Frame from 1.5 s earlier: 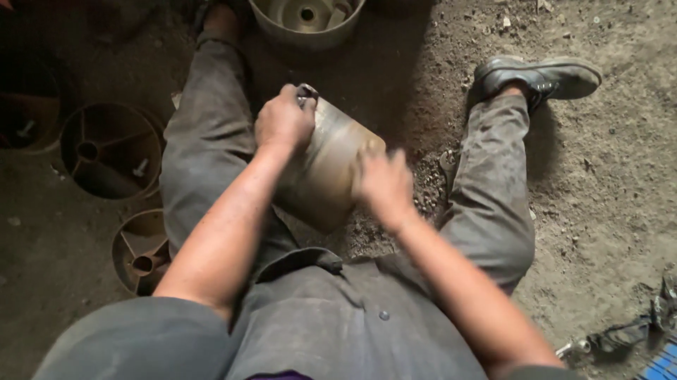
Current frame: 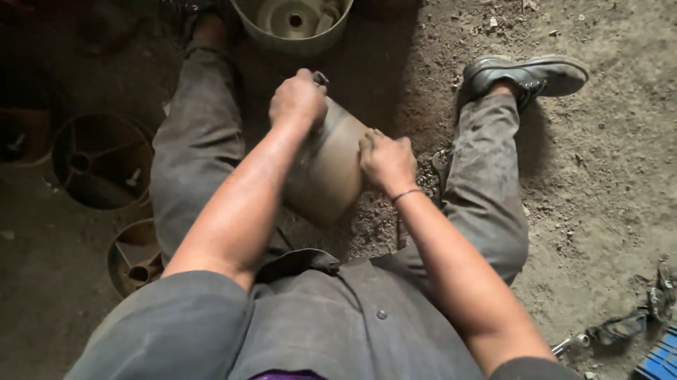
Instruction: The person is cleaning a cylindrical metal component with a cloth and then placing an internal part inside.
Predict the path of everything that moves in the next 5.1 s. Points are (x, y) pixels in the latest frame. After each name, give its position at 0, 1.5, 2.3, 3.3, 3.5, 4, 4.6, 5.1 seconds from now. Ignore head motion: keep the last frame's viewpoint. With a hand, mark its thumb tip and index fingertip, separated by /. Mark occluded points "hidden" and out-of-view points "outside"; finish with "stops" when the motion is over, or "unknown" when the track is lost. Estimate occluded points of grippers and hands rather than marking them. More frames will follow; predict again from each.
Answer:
cylindrical metal housing: (326, 164) (334, 165) (334, 167) (333, 168) (323, 168) (302, 164) (319, 161) (318, 162)
dark dirty cloth: (318, 80) (323, 82) (323, 80) (322, 85) (310, 92) (354, 129) (343, 168) (342, 56)
brown sandpaper piece: (401, 141) (389, 178) (387, 186) (395, 154) (376, 135) (379, 144) (383, 154) (385, 158)
left hand: (325, 90)/(311, 85) (327, 89)/(310, 88) (326, 89)/(310, 86) (325, 90)/(309, 85) (317, 99)/(299, 89) (387, 155)/(385, 146) (345, 208)/(361, 198) (344, 61)/(341, 59)
right hand: (362, 146)/(366, 142) (356, 195)/(360, 169) (352, 201)/(358, 174) (356, 156)/(361, 144) (379, 126)/(372, 140) (394, 136)/(382, 142) (397, 140)/(377, 137) (405, 144)/(387, 141)

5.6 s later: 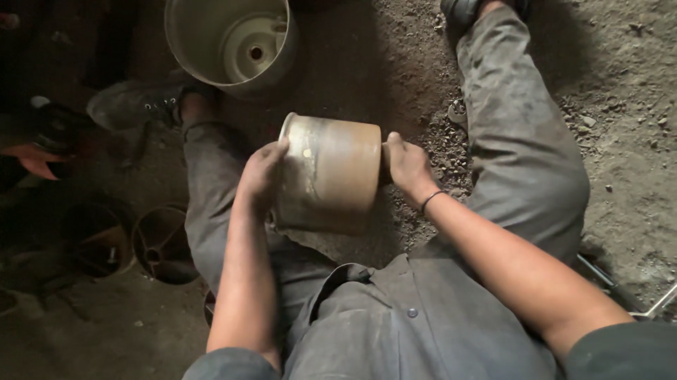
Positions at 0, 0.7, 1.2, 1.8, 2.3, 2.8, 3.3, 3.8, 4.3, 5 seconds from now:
cylindrical metal housing: (329, 174) (347, 160) (346, 165) (348, 168) (356, 151) (358, 150) (356, 154) (354, 155) (356, 158) (343, 166)
dark dirty cloth: hidden hidden (367, 155) (313, 138) (317, 98) (319, 95) (319, 98) (318, 104) (317, 111) (296, 140)
brown sandpaper piece: (386, 158) (406, 194) (405, 195) (403, 197) (430, 169) (429, 141) (429, 117) hidden hidden (414, 148)
left hand: (282, 140)/(298, 149) (319, 195)/(315, 194) (398, 195)/(400, 163) (314, 138)/(301, 116) (315, 102)/(297, 96) (316, 101)/(297, 95) (316, 102)/(298, 99) (315, 110)/(296, 103) (314, 118)/(295, 110) (289, 149)/(276, 137)
right hand: (398, 133)/(386, 150) (392, 199)/(401, 187) (401, 213)/(403, 194) (391, 209)/(405, 195) (394, 185)/(392, 156) (386, 155)/(387, 129) (389, 129)/(392, 107) (386, 126)/(388, 104) (384, 130)/(388, 108) (424, 126)/(410, 131)

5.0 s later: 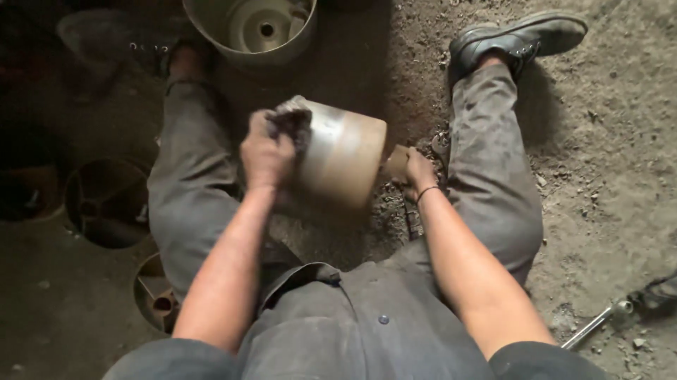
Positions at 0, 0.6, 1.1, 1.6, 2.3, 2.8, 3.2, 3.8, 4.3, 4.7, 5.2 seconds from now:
cylindrical metal housing: (330, 161) (293, 131) (337, 157) (319, 141) (317, 136) (323, 136) (324, 139) (321, 138) (326, 170) stops
dark dirty cloth: (291, 122) (218, 95) (274, 139) (252, 136) (239, 125) (290, 86) (289, 88) (287, 87) (271, 143) stops
brown sandpaper piece: (396, 164) (389, 159) (382, 154) (369, 122) (377, 182) (381, 211) stops
thin flat metal scraper: hidden hidden hidden hidden hidden hidden hidden hidden (404, 159) (377, 204) (370, 194)
left hand: (282, 129)/(271, 114) (217, 106)/(210, 107) (282, 147)/(278, 144) (269, 139)/(256, 145) (257, 133)/(247, 135) (304, 91)/(285, 78) (289, 98)/(284, 80) (287, 98)/(281, 82) (280, 146)/(265, 144) (281, 148)/(265, 143) (280, 151)/(262, 140)
right hand: (410, 146)/(395, 147) (362, 133)/(345, 139) (379, 159)/(389, 146) (366, 120)/(372, 111) (395, 170)/(401, 180) (408, 192)/(407, 197) (410, 195)/(410, 198) (398, 199)/(407, 196) (398, 162)/(398, 165) (376, 211)/(377, 187) (375, 207)/(367, 182)

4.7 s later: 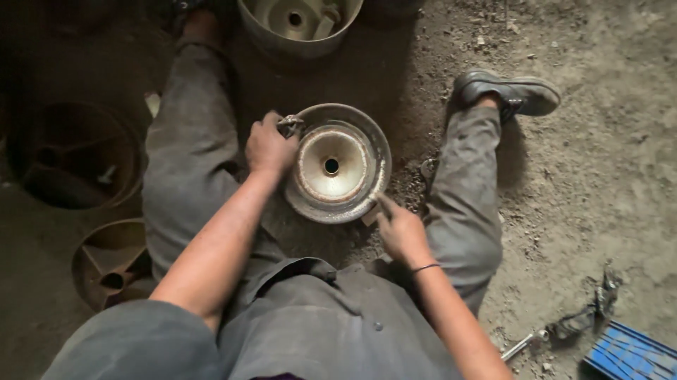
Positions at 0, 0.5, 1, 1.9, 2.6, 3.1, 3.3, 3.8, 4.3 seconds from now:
dark dirty cloth: (289, 125) (287, 128) (290, 131) (289, 127) (276, 125) (270, 123) stops
thin flat metal scraper: (382, 205) (378, 194) (384, 178) (379, 158) (334, 130) (325, 128) (302, 141) (292, 159) (290, 172)
left hand: (298, 131)/(281, 123) (294, 134)/(278, 118) (297, 132)/(280, 118) (298, 132)/(281, 121) (287, 125)/(278, 119) (276, 121)/(273, 116) stops
right hand: (380, 211)/(383, 189) (381, 208)/(377, 183) (387, 189)/(378, 169) (385, 179)/(373, 156) (351, 144)/(330, 130) (329, 154)/(315, 132) (321, 153)/(305, 137) (305, 174)/(292, 161) (300, 188)/(292, 174)

